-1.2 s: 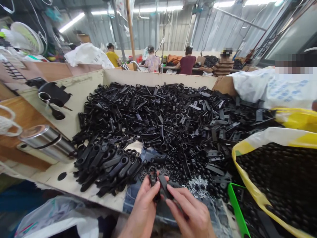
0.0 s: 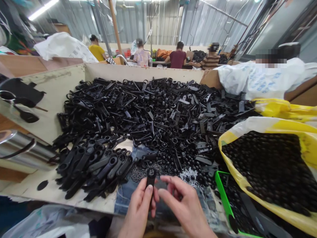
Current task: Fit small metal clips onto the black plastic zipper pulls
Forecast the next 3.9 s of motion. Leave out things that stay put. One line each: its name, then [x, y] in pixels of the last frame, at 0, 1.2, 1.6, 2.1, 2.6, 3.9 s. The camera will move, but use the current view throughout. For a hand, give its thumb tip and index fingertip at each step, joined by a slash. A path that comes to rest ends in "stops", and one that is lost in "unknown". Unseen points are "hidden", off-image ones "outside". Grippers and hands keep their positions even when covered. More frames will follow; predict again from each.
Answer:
black plastic pull with ring end: [150, 185] [162, 202] [164, 204] [162, 201] [163, 201] outside
left hand: [153, 184]/[153, 179] [163, 210]/[160, 184] [166, 211]/[169, 189] [165, 204]/[166, 186] [166, 208]/[169, 195] outside
right hand: [156, 190]/[156, 184] [158, 206]/[160, 208] [160, 208]/[161, 211] [157, 204]/[159, 205] [156, 206]/[156, 214] outside/[161, 232]

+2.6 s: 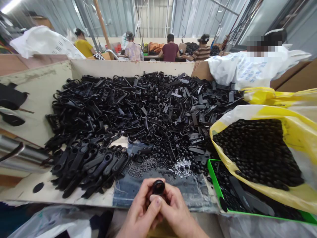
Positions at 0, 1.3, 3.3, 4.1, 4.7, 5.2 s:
black plastic pull with ring end: [158, 190] outside [111, 194] hidden hidden hidden
left hand: [160, 196]/[163, 184] outside/[157, 230] [98, 201]/[114, 191] [121, 184]/[128, 186] [127, 181]/[137, 177] [131, 181]/[139, 176]
right hand: [150, 195]/[151, 202] [155, 225]/[157, 218] [134, 170]/[134, 171] [148, 153]/[147, 152] [135, 158]/[136, 157] [157, 182]/[153, 182]

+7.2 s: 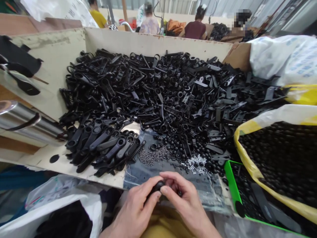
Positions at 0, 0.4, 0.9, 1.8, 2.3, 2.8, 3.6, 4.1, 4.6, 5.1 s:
black plastic pull with ring end: [156, 190] [153, 186] [152, 186] [158, 169] [155, 169] [150, 170] [154, 175] [156, 175] [159, 177] [160, 178]
thin metal pick tool: hidden hidden hidden [183, 167] [178, 170] [172, 173] [175, 179] [180, 179] [179, 176] hidden
left hand: [157, 191]/[165, 179] [155, 195]/[156, 182] [159, 192]/[157, 190] [156, 169]/[157, 172] [158, 167]/[160, 168] [167, 170]/[160, 175] [168, 175]/[162, 180] [170, 172]/[156, 180] [168, 184]/[160, 168] [162, 184]/[156, 171]
right hand: [163, 186]/[160, 176] [161, 177]/[156, 174] [159, 184]/[153, 175] [184, 167]/[180, 170] [172, 158]/[167, 162] [169, 172]/[165, 175] [171, 178]/[166, 181] [172, 177]/[169, 177] [174, 176]/[172, 176] [168, 177]/[165, 179]

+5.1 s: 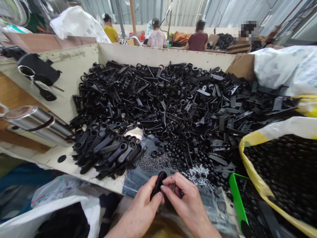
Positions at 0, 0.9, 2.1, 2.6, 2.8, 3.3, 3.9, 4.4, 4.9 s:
black plastic pull with ring end: [158, 186] [155, 183] [153, 182] [150, 178] [151, 177] [156, 174] [151, 166] [157, 170] [159, 169]
left hand: [160, 193]/[155, 178] [159, 180]/[159, 190] [157, 184]/[157, 179] [155, 175]/[154, 175] unknown
right hand: [166, 185]/[163, 187] [168, 190]/[162, 198] [164, 193]/[157, 189] [198, 193]/[187, 189] [225, 149]/[217, 148] [214, 136]/[210, 141] [166, 167]/[165, 152] [172, 184]/[168, 174] [169, 191]/[166, 178]

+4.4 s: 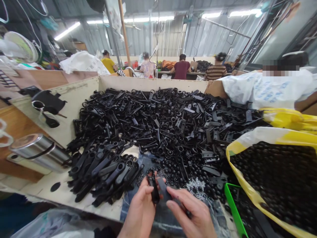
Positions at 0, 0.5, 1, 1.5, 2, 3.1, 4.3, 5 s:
black plastic pull with ring end: [154, 188] [156, 186] [156, 184] [167, 204] [166, 202] hidden hidden hidden
black plastic pull with ring end: hidden hidden hidden hidden hidden hidden [143, 202] [152, 209]
flat black plastic cover plate: [164, 190] [162, 196] [159, 191] hidden hidden hidden hidden hidden
left hand: [155, 185]/[157, 176] [156, 185]/[158, 176] [161, 185]/[160, 180] [168, 215]/[164, 198] [163, 213]/[167, 209] [108, 170]/[108, 165] [145, 184]/[153, 185] [153, 213]/[162, 206]
right hand: [169, 200]/[164, 189] [166, 208]/[163, 194] [168, 204]/[161, 192] [164, 207]/[163, 205] [168, 198]/[165, 200] [164, 142]/[164, 138] [156, 164]/[155, 164] [162, 196]/[158, 202]

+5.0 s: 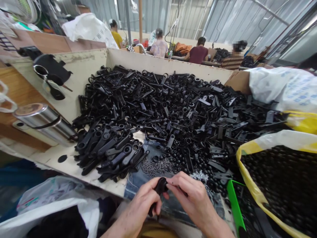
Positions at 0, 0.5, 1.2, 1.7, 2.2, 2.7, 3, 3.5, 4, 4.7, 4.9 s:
black plastic pull with ring end: [158, 192] [160, 192] [156, 196] [155, 200] [153, 205] [144, 183] [141, 181] [161, 192] [154, 183] [152, 192] [152, 192]
thin metal pick tool: [176, 188] [178, 194] hidden hidden hidden [169, 181] [159, 174] [178, 202] [178, 181] hidden hidden
left hand: [158, 196]/[168, 191] [170, 192]/[172, 190] [157, 203]/[160, 181] [163, 208]/[161, 197] unknown
right hand: [171, 182]/[165, 187] [173, 189]/[171, 199] [164, 188]/[160, 184] [160, 193]/[153, 188] [157, 203]/[152, 196] [164, 180]/[163, 184] [159, 176]/[157, 180] [177, 197]/[173, 202] [180, 176]/[179, 184] [168, 183]/[165, 188] [169, 183]/[166, 188]

